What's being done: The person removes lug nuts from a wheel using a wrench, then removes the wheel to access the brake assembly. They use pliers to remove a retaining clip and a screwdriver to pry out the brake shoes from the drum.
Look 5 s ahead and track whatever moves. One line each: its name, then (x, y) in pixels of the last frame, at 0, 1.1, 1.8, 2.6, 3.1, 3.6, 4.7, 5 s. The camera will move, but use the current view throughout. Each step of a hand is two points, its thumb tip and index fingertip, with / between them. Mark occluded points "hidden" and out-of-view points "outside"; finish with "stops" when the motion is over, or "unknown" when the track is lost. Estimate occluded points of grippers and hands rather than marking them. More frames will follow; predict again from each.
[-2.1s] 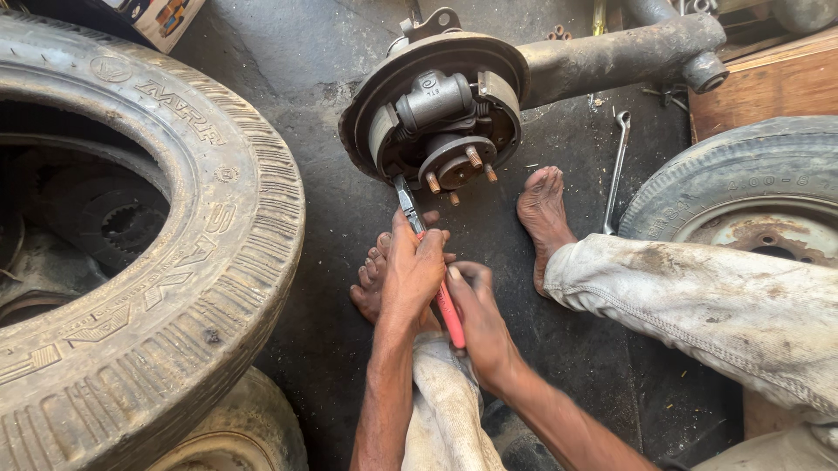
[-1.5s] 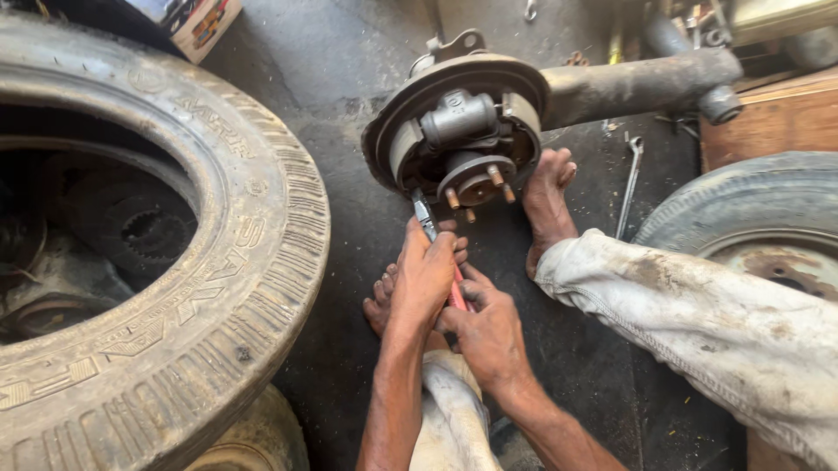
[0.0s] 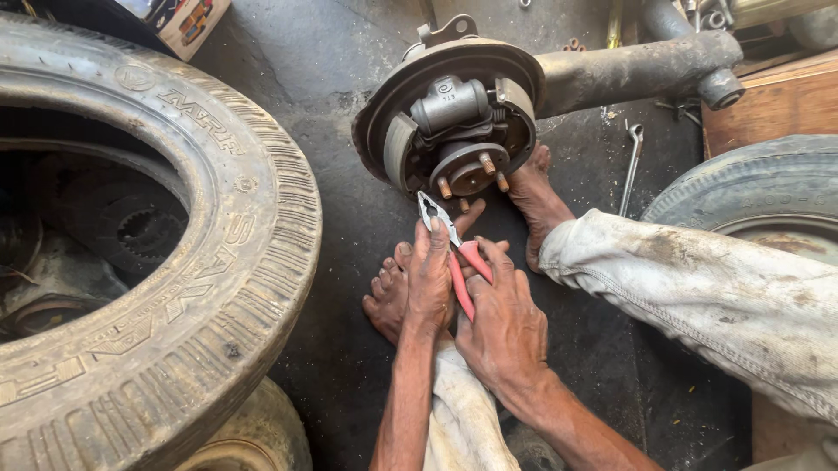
red-handled pliers: (456, 251) (465, 277) (459, 263) stops
pair of brake shoes with springs: (460, 136) (460, 136) (453, 138) (457, 138) (457, 138) (465, 132) (471, 124) (462, 116)
brake backing plate with hub and axle arm: (450, 115) (450, 115) (448, 117) (451, 117) (451, 119) (459, 118) (464, 103) (458, 92)
left hand: (428, 225)/(443, 214) (441, 210)/(430, 201) (424, 189)/(392, 168) (420, 188)/(396, 170) (420, 193)/(398, 173) (433, 146)/(386, 130) (432, 139)/(389, 129) (417, 127)/(384, 135)
right hand: (465, 310)/(470, 275) (464, 306)/(474, 284) (500, 178)/(525, 141) (506, 172)/(519, 142) (505, 171)/(517, 139) (497, 132)/(517, 81) (509, 123)/(529, 88) (576, 112)/(578, 97)

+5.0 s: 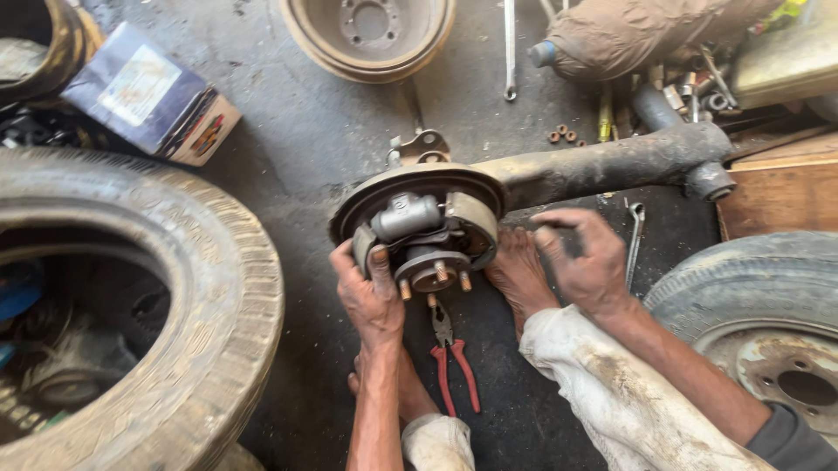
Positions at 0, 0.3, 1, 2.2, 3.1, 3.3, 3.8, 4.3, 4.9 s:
green-handled screwdriver: hidden hidden hidden outside (588, 357) (535, 366) (443, 342) (475, 356) (418, 375)
pair of brake shoes with springs: (426, 237) (426, 233) (434, 168) (420, 166) (421, 232) (418, 235) (417, 245) stops
brake backing plate with hub and axle arm: (416, 222) (418, 219) (424, 160) (415, 157) (413, 212) stops
left hand: (380, 253)/(363, 245) (379, 252)/(369, 254) (370, 174)/(364, 202) (368, 179)/(363, 206) (378, 246)/(372, 248) (379, 245)/(368, 249) (376, 255)/(369, 253) (363, 306)/(324, 268) (341, 291)/(347, 265)
right hand: (534, 234)/(543, 212) (539, 209)/(573, 136) (586, 30)/(590, 24) outside (578, 343)/(564, 314) (540, 347)/(523, 319) (438, 352)/(437, 331) (478, 376)/(478, 353) (432, 419)/(427, 394)

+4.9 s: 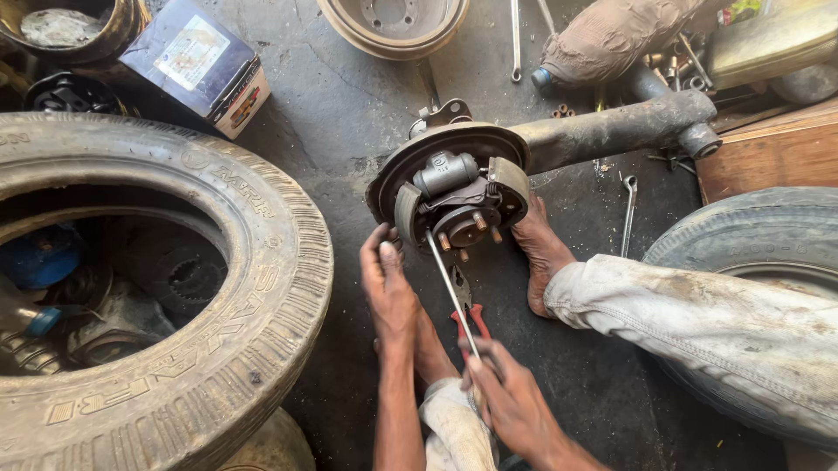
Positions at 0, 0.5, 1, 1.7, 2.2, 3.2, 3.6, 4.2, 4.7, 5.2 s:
red-handled pliers: (467, 311) (467, 311) (467, 311) (467, 311) (467, 311) (467, 311) (467, 311) (467, 311) (469, 334) (557, 316)
green-handled screwdriver: (462, 321) (461, 312) (477, 313) (427, 326) stops
pair of brake shoes with springs: (461, 198) (461, 198) (453, 207) (460, 216) (479, 302) (448, 317) (447, 320) (443, 315) (412, 310) (410, 312)
left hand: (387, 245)/(386, 226) (392, 238)/(408, 234) (404, 247)/(410, 248) (437, 251)/(415, 245) (450, 322)/(431, 309) (392, 310)/(408, 305) (392, 319)/(405, 303) (411, 310)/(413, 313) (390, 316)/(389, 310) (392, 327)/(382, 305)
right hand: (475, 366)/(465, 349) (455, 333)/(450, 316) (492, 356)/(493, 349) (510, 227)/(517, 202) (526, 314)/(529, 294) (525, 277)/(496, 277) (521, 278)/(497, 281) (486, 294)/(486, 276) (460, 352)/(486, 312) (538, 356)/(543, 325)

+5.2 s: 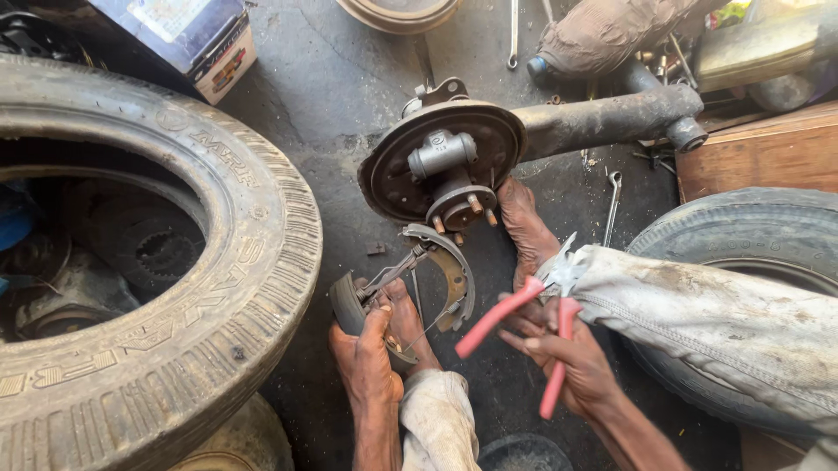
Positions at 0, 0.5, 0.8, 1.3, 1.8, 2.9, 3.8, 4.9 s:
red-handled pliers: (546, 304) (504, 305) (475, 323) (496, 288) (490, 290) (450, 321) (454, 310) (447, 307)
pair of brake shoes with springs: (403, 292) (407, 294) (406, 290) (413, 290) (427, 296) (394, 298) (393, 296) (385, 297)
left hand: (382, 307)/(371, 286) (387, 314)/(367, 288) (389, 313)/(373, 288) (393, 308)/(381, 289) (405, 289)/(409, 289) (375, 295)/(343, 299) (370, 298)/(338, 303) (366, 299)/(317, 314)
right hand: (528, 342)/(533, 312) (491, 356)/(520, 287) (476, 374)/(487, 298) (480, 347)/(497, 277) (481, 324)/(491, 272) (441, 357)/(452, 301) (443, 344)/(452, 292) (434, 352)/(448, 294)

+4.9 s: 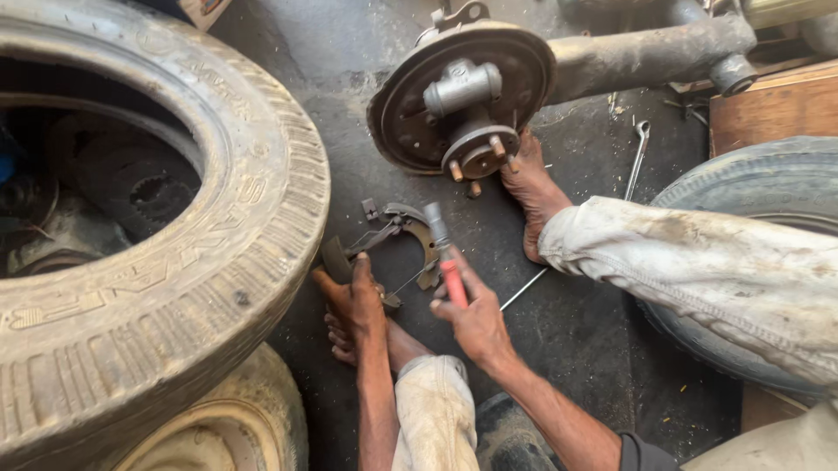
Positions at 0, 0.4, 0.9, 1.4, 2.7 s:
red-handled pliers: (446, 263) (478, 266) (466, 271) stops
pair of brake shoes with springs: (382, 255) (388, 268) (428, 277) (452, 268) (673, 175)
left hand: (363, 256)/(312, 272) (369, 276)/(336, 268) (394, 294)/(378, 267) (417, 296)/(401, 263) (379, 221)/(352, 200)
right hand: (433, 309)/(448, 251) (467, 284)/(495, 252) (484, 262)/(464, 250) (545, 213)/(485, 229) (698, 171)/(700, 131)

